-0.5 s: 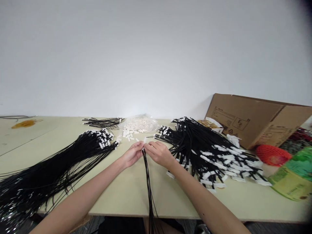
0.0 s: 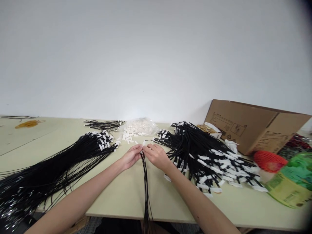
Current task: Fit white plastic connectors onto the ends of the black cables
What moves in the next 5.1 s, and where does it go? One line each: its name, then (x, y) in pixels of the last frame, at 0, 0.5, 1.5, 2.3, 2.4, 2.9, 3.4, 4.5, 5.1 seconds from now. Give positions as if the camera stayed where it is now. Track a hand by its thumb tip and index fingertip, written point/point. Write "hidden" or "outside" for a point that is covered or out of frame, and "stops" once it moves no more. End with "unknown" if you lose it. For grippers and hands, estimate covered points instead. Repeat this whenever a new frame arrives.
right hand: (145, 151)/(145, 153) (149, 152)/(145, 150) (147, 152)/(147, 154) (148, 147)/(144, 146) (149, 144)/(146, 143) (171, 131)/(169, 134) (182, 129)/(180, 131) (165, 133)/(163, 132) (162, 135)/(159, 133)

